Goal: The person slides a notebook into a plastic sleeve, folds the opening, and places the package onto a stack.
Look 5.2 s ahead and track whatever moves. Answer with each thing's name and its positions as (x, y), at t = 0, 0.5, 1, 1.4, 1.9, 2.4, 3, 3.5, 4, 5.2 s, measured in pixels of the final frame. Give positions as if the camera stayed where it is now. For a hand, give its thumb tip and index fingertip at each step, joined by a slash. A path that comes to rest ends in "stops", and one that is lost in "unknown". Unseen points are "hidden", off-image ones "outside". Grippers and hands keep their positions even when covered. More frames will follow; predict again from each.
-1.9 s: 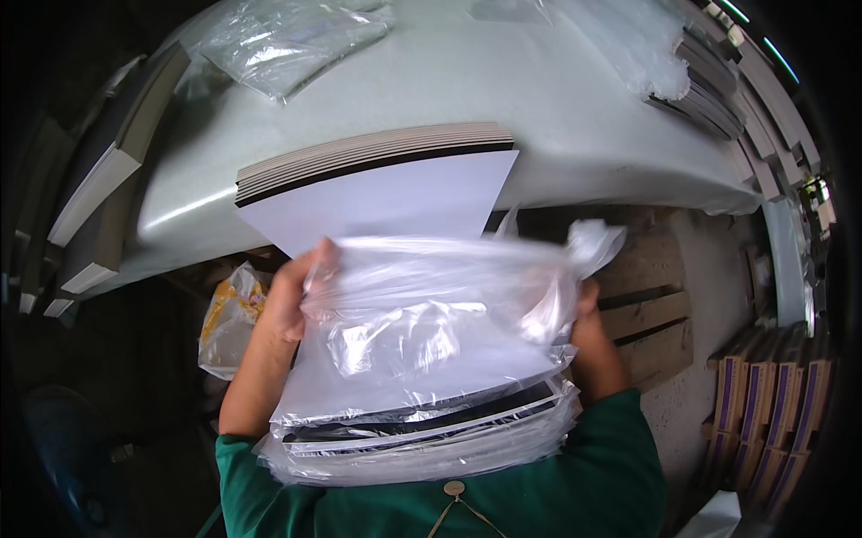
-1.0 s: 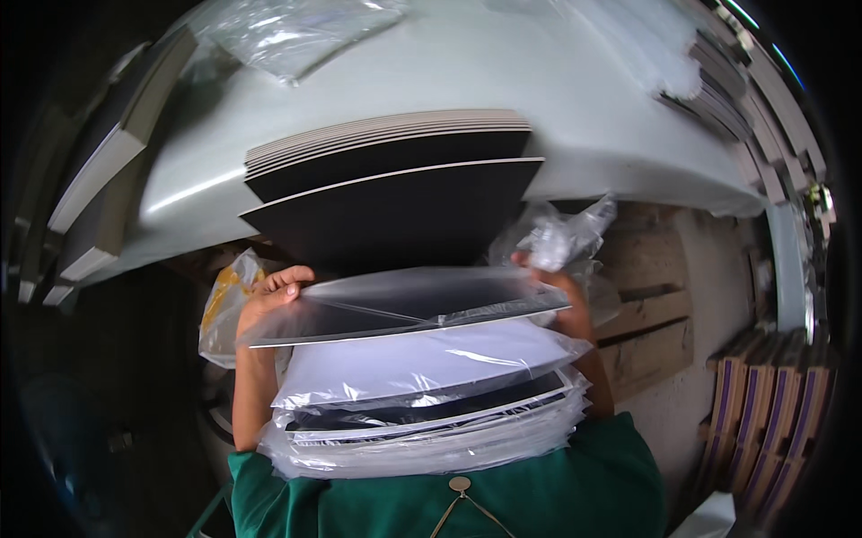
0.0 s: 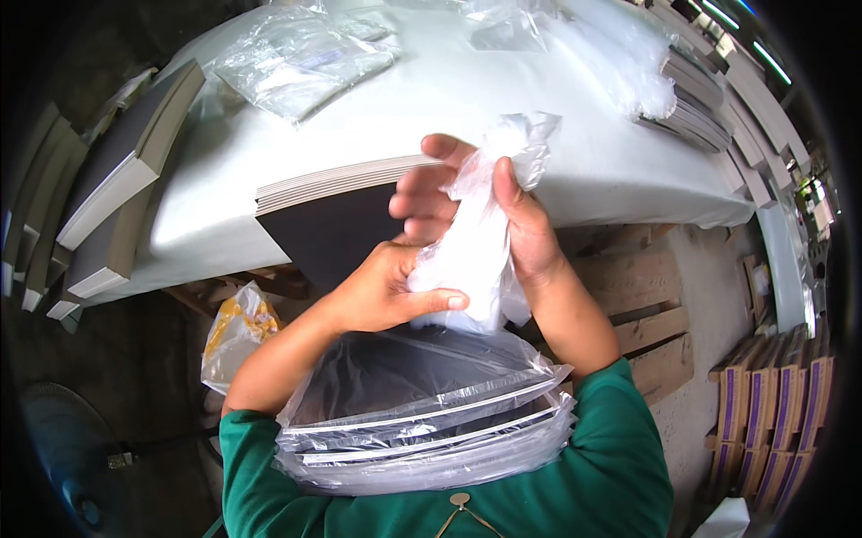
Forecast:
bunch of clear plastic sleeves: (482, 229) (438, 238) (450, 245) (452, 252) (468, 254) (488, 256) (547, 246) (521, 301) (559, 264) (485, 282)
black and white board: (350, 242) (350, 242) (350, 242) (350, 242) (350, 242) (350, 242) (350, 242) (350, 242) (350, 242) (414, 355)
clear plastic sleeve: hidden hidden hidden hidden (417, 297) (436, 285) (470, 296) (411, 299) (386, 265) (415, 355)
left hand: (448, 305)/(450, 252) (420, 259)/(420, 253) (418, 253)/(418, 244) (402, 250)/(397, 265) (392, 245)/(394, 259) (404, 248)/(412, 266) (426, 322)/(424, 323) (307, 274)/(331, 269) (278, 293)/(261, 257) (343, 319)/(346, 317)
right hand: (501, 169)/(423, 151) (443, 240)/(431, 224) (449, 249)/(431, 232) (443, 251)/(432, 236) (459, 245)/(443, 246) (484, 247)/(470, 235) (534, 247)/(516, 235) (532, 307)/(510, 281) (549, 227)/(547, 196) (471, 290)/(469, 290)

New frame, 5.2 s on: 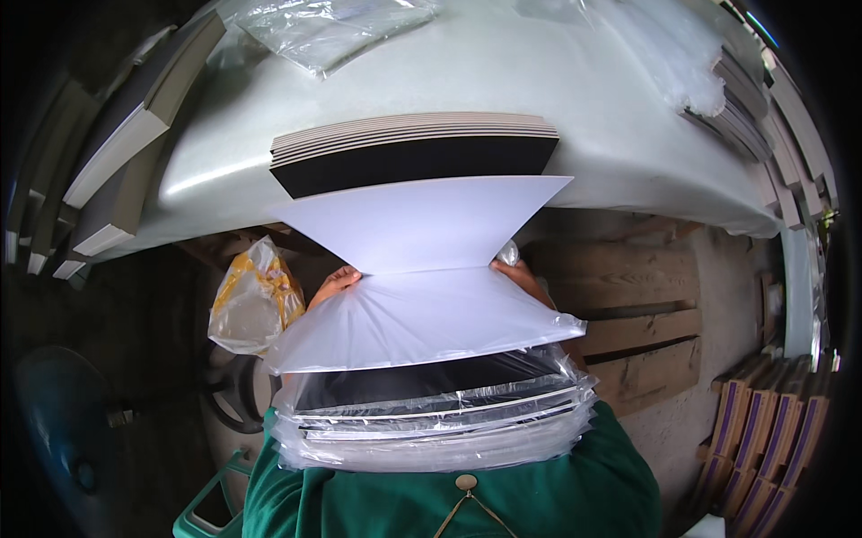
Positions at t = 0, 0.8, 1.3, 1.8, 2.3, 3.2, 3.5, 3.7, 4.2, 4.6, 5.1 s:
bunch of clear plastic sleeves: (508, 254) (547, 249) (611, 242) (480, 253) (470, 238) (479, 245) (484, 266) (497, 253) (506, 272) (505, 284) (588, 245)
black and white board: (428, 323) (417, 302) (435, 410) stops
clear plastic sleeve: (428, 323) (417, 302) (435, 410) stops
clear plastic sleeve: hidden hidden hidden hidden hidden hidden hidden (444, 288) (441, 300) (452, 305) (465, 285)
left hand: (358, 279)/(361, 277) (380, 283)/(358, 272) (367, 362)/(394, 271) (467, 291)/(459, 254) (447, 249)/(445, 242) (440, 237)/(441, 243) (430, 254)/(430, 255) (430, 247)/(430, 260) (422, 243)/(430, 245) (424, 283)/(435, 300) (333, 275)/(351, 275)
right hand: (492, 261)/(490, 260) (467, 281)/(465, 279) (625, 236)/(579, 200) (505, 244)/(445, 200) (505, 238)/(478, 221) (480, 231)/(471, 214) (473, 255)/(466, 230) (481, 244)/(475, 228) (490, 279)/(474, 258) (498, 270)/(492, 267) (585, 234)/(559, 252)

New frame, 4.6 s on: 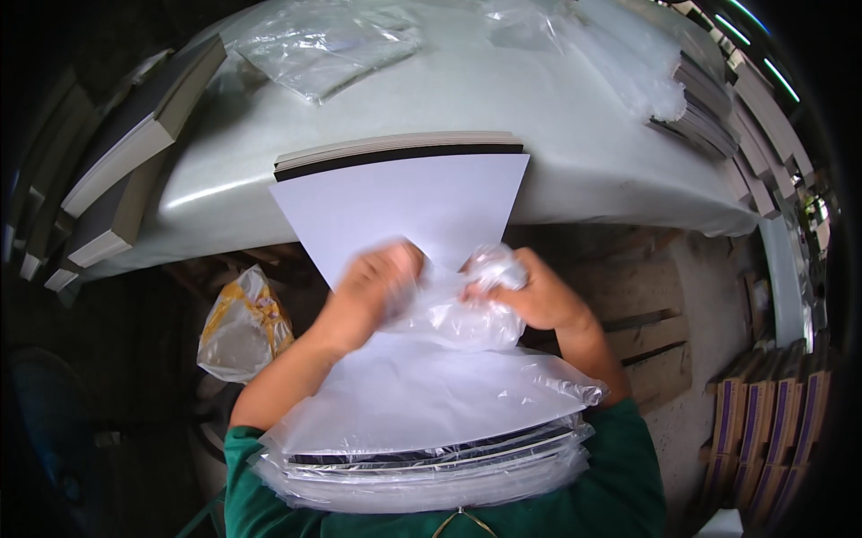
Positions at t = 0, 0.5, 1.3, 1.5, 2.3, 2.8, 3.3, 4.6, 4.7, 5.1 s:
bunch of clear plastic sleeves: (493, 285) (568, 247) (559, 284) (578, 328) (550, 321) (527, 312) (504, 306) (531, 338) (530, 337) (521, 307)
black and white board: (401, 222) (401, 222) (394, 290) (417, 368) (420, 309) (428, 448) (428, 448) (418, 426) (422, 429) (429, 395)
black and white board: hidden hidden (405, 230) (405, 230) (405, 230) (421, 378) (423, 333) (407, 232) stops
clear plastic sleeve: (444, 307) (456, 286) (399, 289) (437, 389) (420, 309) (428, 448) (428, 448) (418, 426) (422, 429) (429, 395)
left hand: (417, 286)/(428, 306) (330, 282)/(347, 283) (277, 310)/(276, 296) (325, 390)/(324, 377) (342, 323)/(345, 323) (341, 340)/(344, 339) (355, 312)/(331, 290) (364, 353)/(350, 329) (364, 361)/(352, 336) (349, 323)/(335, 292)
right hand: (486, 271)/(480, 271) (565, 236)/(542, 256) (547, 261)/(546, 241) (590, 362)/(588, 344) (487, 311)/(492, 299) (501, 332)/(487, 334) (486, 314)/(489, 297) (489, 349)/(480, 334) (490, 352)/(480, 339) (511, 304)/(508, 276)

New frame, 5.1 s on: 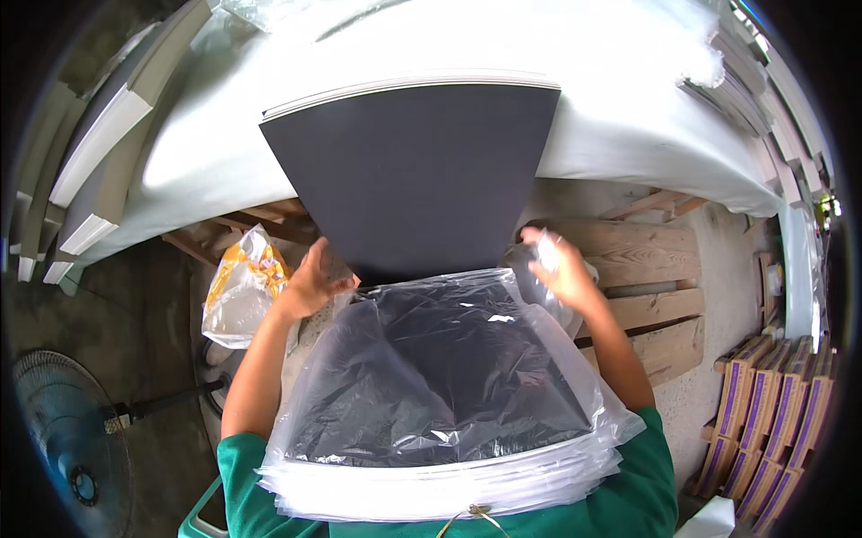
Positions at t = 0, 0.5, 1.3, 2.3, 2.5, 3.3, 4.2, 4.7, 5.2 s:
bunch of clear plastic sleeves: (541, 269) (548, 242) (509, 215) (464, 200) (467, 203) (607, 193) (566, 208) (599, 240) (546, 265)
stack of black and white boards: (415, 161) (408, 163) (411, 96) stops
black and white board: (418, 182) (407, 177) (387, 143) (387, 143) (387, 143) (387, 143) (387, 143) (413, 321) (433, 342)
clear plastic sleeve: hidden hidden hidden hidden hidden (513, 272) (423, 146) (416, 306) (433, 342)
left hand: (353, 285)/(338, 252) (365, 255)/(359, 240) (489, 253)/(466, 206) (408, 174)/(414, 184) (407, 187)/(406, 186) (393, 294)/(399, 304) (277, 184)/(264, 153) (272, 323)/(287, 332) (345, 281)/(350, 278)
right hand: (530, 266)/(528, 235) (483, 236)/(492, 210) (544, 146)/(484, 100) (466, 179)/(459, 159) (469, 178)/(458, 162) (613, 207)/(603, 188) (620, 134)/(630, 94) (585, 250)/(595, 237) (511, 270)/(505, 267)

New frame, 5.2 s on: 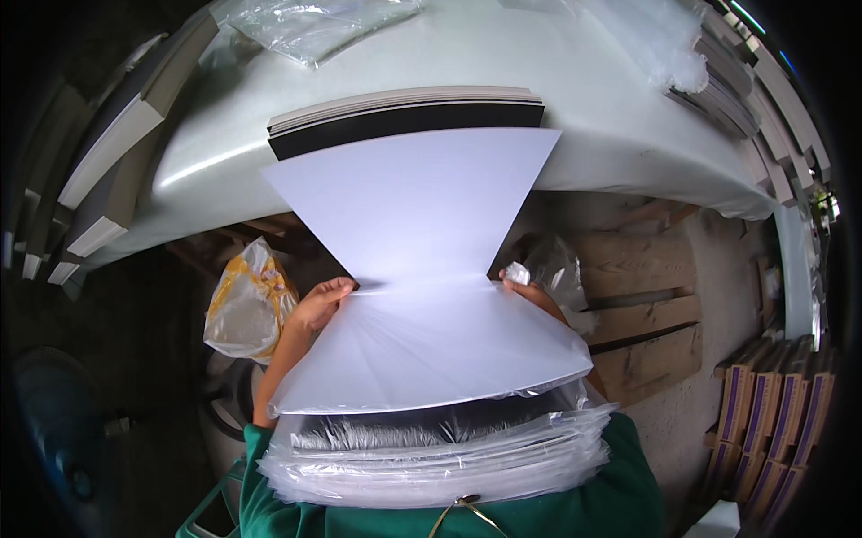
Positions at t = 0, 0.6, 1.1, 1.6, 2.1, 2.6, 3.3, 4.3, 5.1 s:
bunch of clear plastic sleeves: (541, 276) (513, 236) (497, 220) (493, 220) (547, 247) (594, 234) (614, 252) (501, 225) (478, 231)
black and white board: (431, 350) (437, 376) (437, 376) (437, 376) (437, 376) (437, 376) (437, 376) hidden hidden
black and white board: (418, 204) (418, 204) (418, 204) (418, 204) (418, 204) (418, 204) (440, 315) (428, 374) (428, 374)
clear plastic sleeve: (431, 350) (437, 376) (437, 376) (437, 376) (437, 376) (437, 376) (437, 376) hidden hidden
clear plastic sleeve: hidden hidden (448, 250) (443, 246) (460, 254) (503, 272) (450, 297) (428, 374) (428, 374)
left hand: (347, 289)/(352, 287) (478, 265)/(465, 238) (416, 199)/(421, 216) (411, 205)/(412, 217) (364, 261)/(374, 279) (351, 260)/(373, 263) (303, 301)/(307, 299) (446, 223)/(445, 198) (401, 202)/(409, 227)
right hand: (508, 281)/(502, 278) (521, 201)/(450, 156) (475, 199)/(458, 185) (473, 199)/(457, 185) (524, 285)/(517, 249) (600, 265)/(558, 239) (603, 279)/(603, 256) (479, 221)/(441, 159) (471, 200)/(455, 187)

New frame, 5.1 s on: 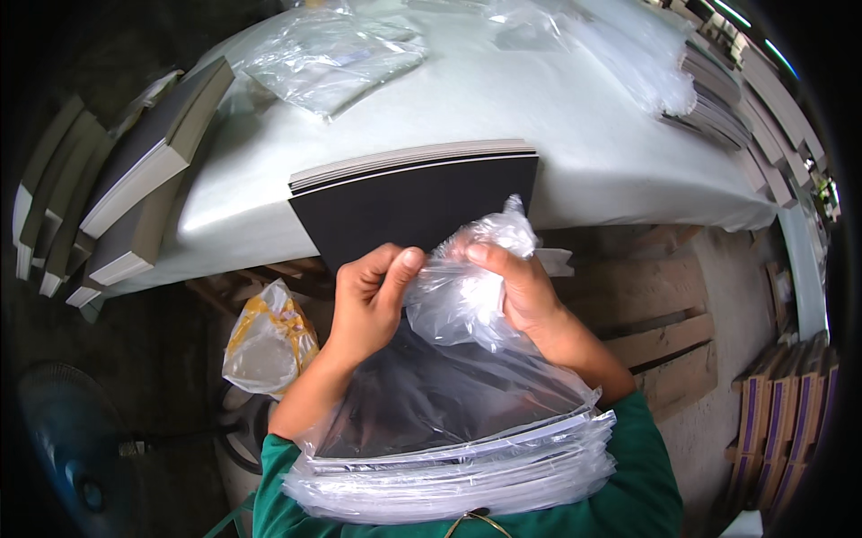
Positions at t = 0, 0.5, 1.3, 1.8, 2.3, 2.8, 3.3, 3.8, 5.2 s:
bunch of clear plastic sleeves: (482, 276) (531, 292) (570, 247) (566, 280) (560, 286) (564, 309) (548, 281) (480, 238) (512, 264)
black and white board: (411, 215) (411, 215) (411, 215) (411, 215) (417, 251) (439, 326) (445, 360) (452, 388) (452, 388)
clear plastic sleeve: (447, 293) (459, 321) (408, 292) (426, 275) (437, 280) (439, 317) (445, 360) (452, 388) (452, 388)
left hand: (414, 252)/(422, 274) (391, 304)/(405, 301) (269, 346)/(275, 302) (321, 278)/(292, 237) (329, 303)/(330, 272) (347, 311)/(359, 302) (357, 338)/(356, 334) (469, 309)/(451, 288) (397, 243)/(412, 261)
right hand: (475, 249)/(461, 237) (520, 323)/(510, 289) (541, 239)/(552, 226) (579, 239)/(568, 202) (563, 244)/(560, 222) (564, 301)/(547, 293) (537, 272)/(530, 273) (475, 267)/(455, 219) (498, 279)/(493, 276)

